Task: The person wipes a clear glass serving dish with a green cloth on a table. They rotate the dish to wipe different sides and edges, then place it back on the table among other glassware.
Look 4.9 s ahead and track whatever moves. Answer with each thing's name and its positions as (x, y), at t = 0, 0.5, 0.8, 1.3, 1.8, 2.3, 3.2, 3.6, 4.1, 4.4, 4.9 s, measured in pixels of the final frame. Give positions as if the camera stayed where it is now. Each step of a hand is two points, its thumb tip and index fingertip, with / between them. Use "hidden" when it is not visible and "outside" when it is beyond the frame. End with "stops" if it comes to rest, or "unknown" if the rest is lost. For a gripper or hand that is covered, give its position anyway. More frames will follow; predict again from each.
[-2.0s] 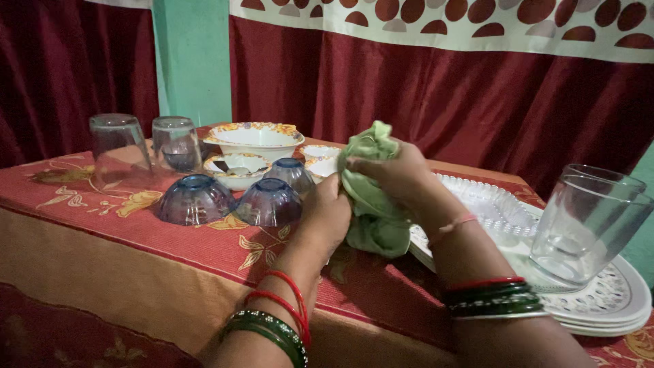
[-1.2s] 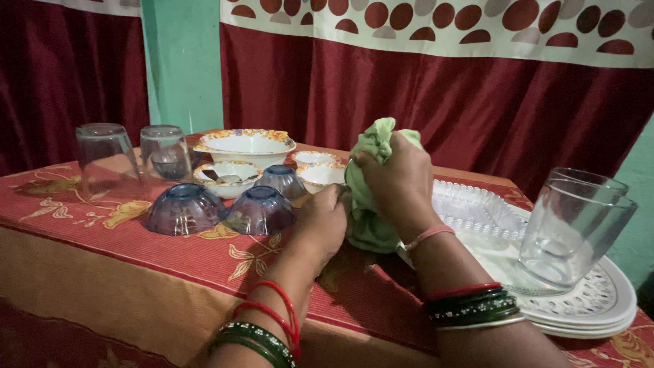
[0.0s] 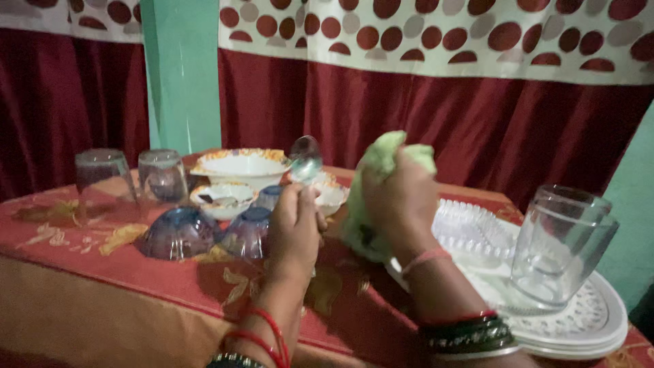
green cloth: (376, 189) (349, 203) (349, 203) (349, 203) (349, 203) (349, 203) (349, 203) (349, 203) (349, 203) (349, 203) (356, 249)
metal spoon: (305, 172) (254, 174) (246, 172) (257, 172) (245, 197) (226, 196) (226, 196) (226, 196) (226, 196) (226, 196) hidden
clear rectangular glass serving dish: (468, 227) (468, 227) (468, 227) (468, 227) (468, 227) (468, 227) (480, 223) (479, 226) (387, 159) (332, 183) (284, 149)
left hand: (309, 191)/(321, 202) (275, 184)/(279, 181) (261, 182)/(270, 181) (296, 195)/(274, 185) (280, 190)/(279, 198) (283, 188)/(244, 185) (337, 194)/(317, 175) (339, 196)/(317, 174) (337, 188)/(296, 157) (342, 197)/(295, 174) (273, 180)/(270, 191)
right hand: (368, 160)/(390, 163) (317, 196)/(318, 178) (301, 229)/(297, 212) (303, 208)/(298, 210) (307, 190)/(293, 187) (299, 196)/(284, 194) (410, 218)/(411, 210) (409, 218)/(404, 199) (416, 147)/(405, 144) (372, 152)/(362, 157) (310, 262)/(319, 213)

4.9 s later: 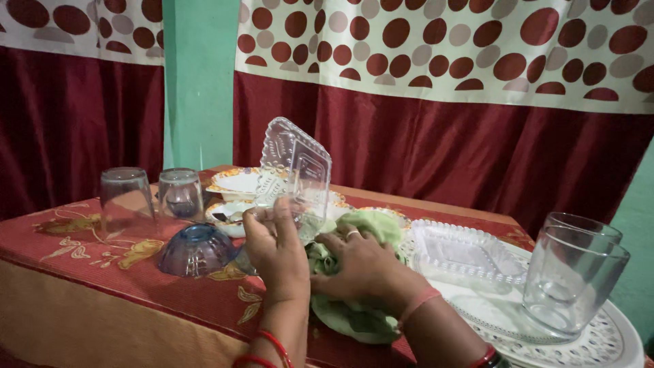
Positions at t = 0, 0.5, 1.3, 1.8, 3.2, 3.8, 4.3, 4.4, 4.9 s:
green cloth: (360, 271) (353, 230) (350, 220) (342, 225) (414, 209) (347, 220) (353, 221) (343, 247) (343, 244)
clear rectangular glass serving dish: (294, 176) (310, 196) (314, 204) hidden (340, 207) (313, 221) (306, 223) (299, 217) (303, 212)
left hand: (282, 202)/(278, 212) (272, 202)/(277, 205) (284, 206)/(313, 195) (291, 206)/(324, 195) (287, 211)/(323, 217) (300, 200)/(313, 182) (285, 210)/(298, 191) (271, 211)/(280, 194) (271, 208)/(278, 191)
right hand: (314, 281)/(325, 233) (355, 209)/(361, 178) (312, 231)/(303, 199) (311, 235)/(303, 206) (417, 169)/(425, 161) (334, 198)/(346, 154) (333, 218)/(332, 188) (327, 248)/(317, 212) (334, 236)/(330, 203)

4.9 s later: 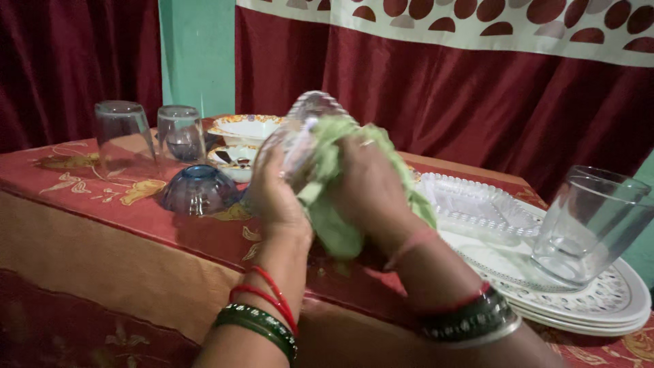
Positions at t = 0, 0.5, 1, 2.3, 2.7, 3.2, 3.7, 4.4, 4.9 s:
green cloth: (353, 184) (342, 172) (341, 177) (343, 182) (338, 203) (327, 218) (361, 175) (354, 172) (358, 164)
clear rectangular glass serving dish: (312, 145) (325, 148) (330, 146) (320, 153) (328, 156) (304, 152) (307, 96) (326, 136) (331, 129)
left hand: (275, 148)/(282, 132) (297, 144)/(313, 126) (273, 136)/(299, 129) (267, 139)/(295, 139) (270, 136)/(293, 134) (231, 145)/(256, 134) (271, 134)/(264, 142) (326, 156)/(331, 129) (339, 174)/(340, 138)
right hand: (340, 183)/(337, 148) (330, 164)/(340, 113) (327, 168)/(308, 137) (324, 165)/(319, 133) (306, 192)/(293, 155) (299, 231)/(296, 186) (350, 137)/(340, 109) (334, 158)/(347, 125) (344, 139)/(360, 104)

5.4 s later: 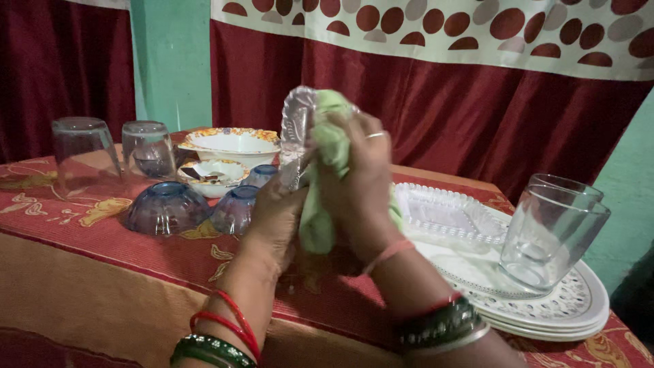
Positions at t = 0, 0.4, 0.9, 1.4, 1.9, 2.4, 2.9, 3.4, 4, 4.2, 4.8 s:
green cloth: (332, 174) (364, 174) (317, 206) (336, 203) (315, 212) (343, 190) (328, 189) (338, 179) (303, 222) (340, 192) (377, 176)
clear rectangular glass serving dish: (307, 143) (329, 146) (279, 216) (288, 205) (274, 208) (285, 194) (273, 191) (284, 184) (310, 166) (282, 183) (293, 151)
left hand: (318, 185)/(317, 154) (329, 195)/(335, 164) (295, 203)/(295, 184) (297, 211)/(295, 172) (298, 205)/(301, 178) (299, 219)/(302, 166) (302, 223)/(295, 169) (302, 225)/(301, 174) (310, 218)/(318, 202) (307, 231)/(305, 182) (248, 175)/(252, 148)
right hand: (314, 148)/(329, 115) (367, 129)/(384, 110) (299, 183)/(295, 150) (316, 168)/(322, 153) (290, 178)/(293, 157) (326, 150)/(334, 135) (313, 170)/(300, 126) (318, 165)/(301, 122) (284, 202)/(240, 177) (327, 146)/(329, 122) (338, 118)/(330, 109)

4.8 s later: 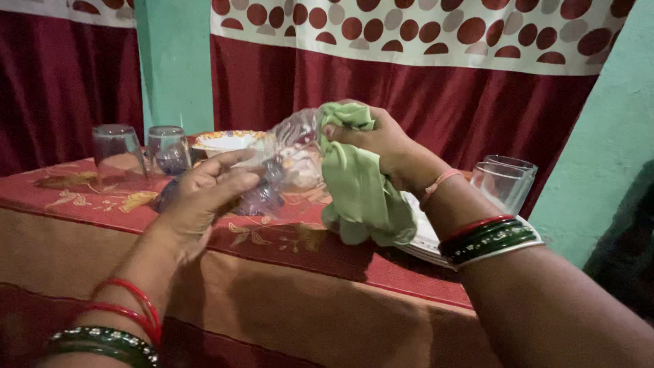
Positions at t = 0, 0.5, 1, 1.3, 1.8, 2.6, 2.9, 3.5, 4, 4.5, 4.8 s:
green cloth: (360, 176) (308, 186) (268, 209) (302, 193) (253, 217) (321, 197) (332, 201) (365, 157) (283, 162) (283, 187) (310, 197)
clear rectangular glass serving dish: (288, 158) (268, 194) (244, 193) (267, 195) (266, 192) (263, 187) (261, 184) (257, 152) (249, 172) (254, 172) (260, 179)
left hand: (251, 180)/(253, 157) (293, 191)/(296, 180) (266, 182)/(280, 175) (284, 189)/(288, 180) (253, 186)/(272, 175) (269, 200)/(267, 167) (267, 215)/(269, 184) (255, 187)/(213, 112) (288, 200)/(297, 178) (282, 199)/(287, 177) (279, 201)/(286, 176)
right hand: (325, 129)/(317, 122) (270, 151)/(278, 124) (267, 168)/(269, 150) (288, 149)/(289, 137) (248, 178)/(239, 154) (297, 135)/(297, 140) (301, 140)/(304, 144) (294, 103)/(290, 99) (246, 129)/(251, 99) (276, 145)/(283, 133) (284, 135)/(288, 120)

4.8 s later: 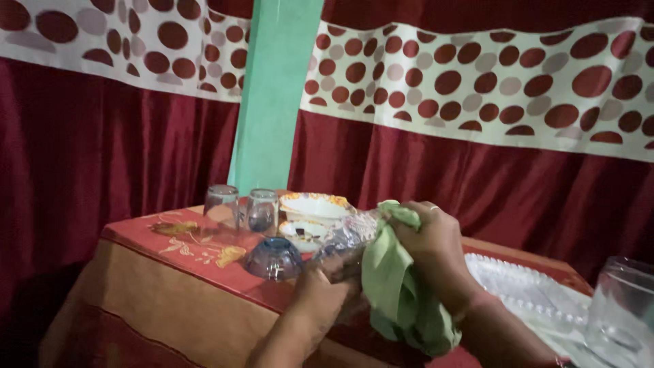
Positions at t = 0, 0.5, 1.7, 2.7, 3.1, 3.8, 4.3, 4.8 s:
green cloth: (399, 278) (392, 279) (405, 281) (376, 278) (375, 279) (418, 278) (387, 274) (430, 272)
clear rectangular glass serving dish: (347, 250) (343, 255) (349, 271) (339, 266) (340, 261) (358, 269) (347, 268) (361, 243)
left hand: (364, 276)/(371, 250) (362, 277)/(369, 265) (365, 272)/(364, 262) (354, 274)/(357, 263) (359, 274)/(355, 261) (344, 251)/(337, 244) (339, 254)/(334, 246) (300, 214)/(346, 222)
right hand: (378, 215)/(383, 202) (371, 214)/(382, 205) (372, 235)/(372, 221) (367, 231)/(376, 223) (374, 232)/(382, 225) (415, 231)/(427, 222) (373, 246)/(391, 224) (450, 208)/(420, 218)

